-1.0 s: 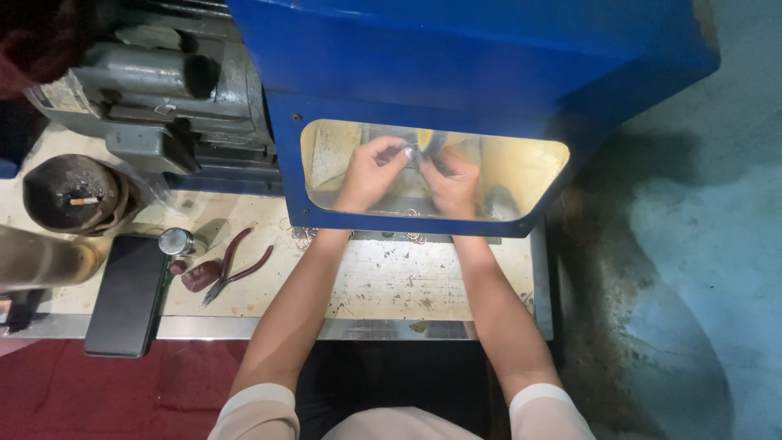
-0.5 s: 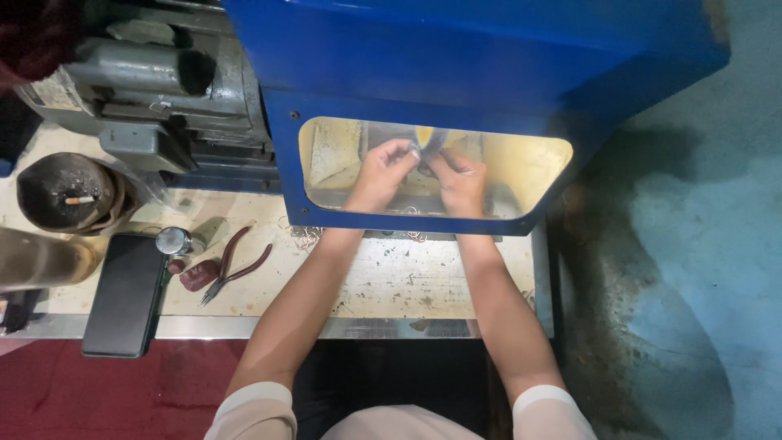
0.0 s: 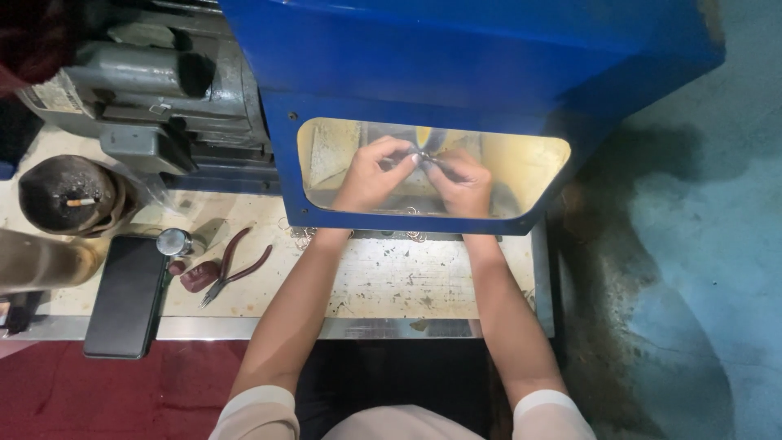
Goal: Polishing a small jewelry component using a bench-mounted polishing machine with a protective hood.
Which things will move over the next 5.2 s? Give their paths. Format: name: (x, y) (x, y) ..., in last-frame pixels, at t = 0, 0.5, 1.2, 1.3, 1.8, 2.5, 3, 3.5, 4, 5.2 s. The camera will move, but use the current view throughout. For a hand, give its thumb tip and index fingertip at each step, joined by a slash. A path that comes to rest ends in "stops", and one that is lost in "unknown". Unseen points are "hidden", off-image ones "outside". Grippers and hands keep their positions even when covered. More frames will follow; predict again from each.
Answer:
small silver ring: (420, 156) (408, 148) (360, 128) (379, 154) hidden hidden (400, 202) (385, 145) (393, 149) (405, 162)
dark polishing compound block: hidden hidden (404, 201) (415, 164) (429, 152) (433, 165) (436, 159) (415, 214) hidden hidden
left hand: (420, 157)/(420, 146) (403, 148)/(404, 135) (364, 126)/(358, 126) (381, 157)/(383, 153) (413, 236)/(413, 231) (401, 223)/(405, 216) (409, 203)/(412, 199) (379, 144)/(379, 137) (392, 146)/(393, 139) (404, 158)/(407, 149)
right hand: (423, 164)/(426, 163) (415, 160)/(415, 158) (382, 217)/(390, 208) (392, 180)/(410, 156) (431, 154)/(464, 134) (427, 168)/(431, 156) (431, 167)/(434, 155) (405, 234)/(405, 207) (420, 229)/(422, 214) (423, 180)/(427, 176)

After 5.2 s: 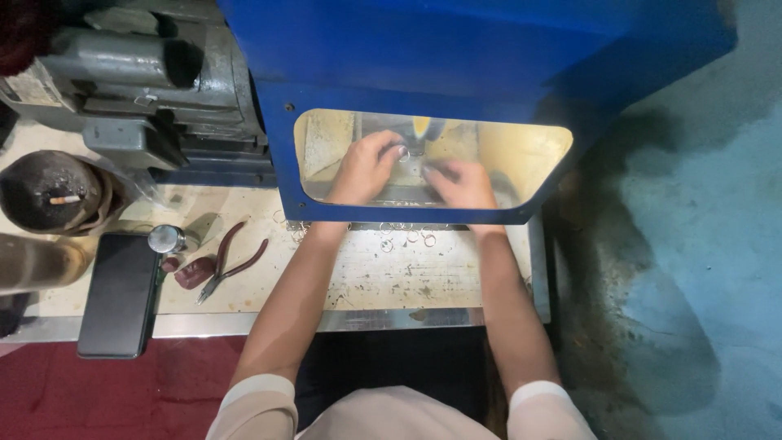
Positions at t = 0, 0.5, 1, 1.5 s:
right hand: (422, 170)/(426, 166) (414, 148)/(413, 152) (411, 160)/(417, 161) (414, 157)/(418, 160)

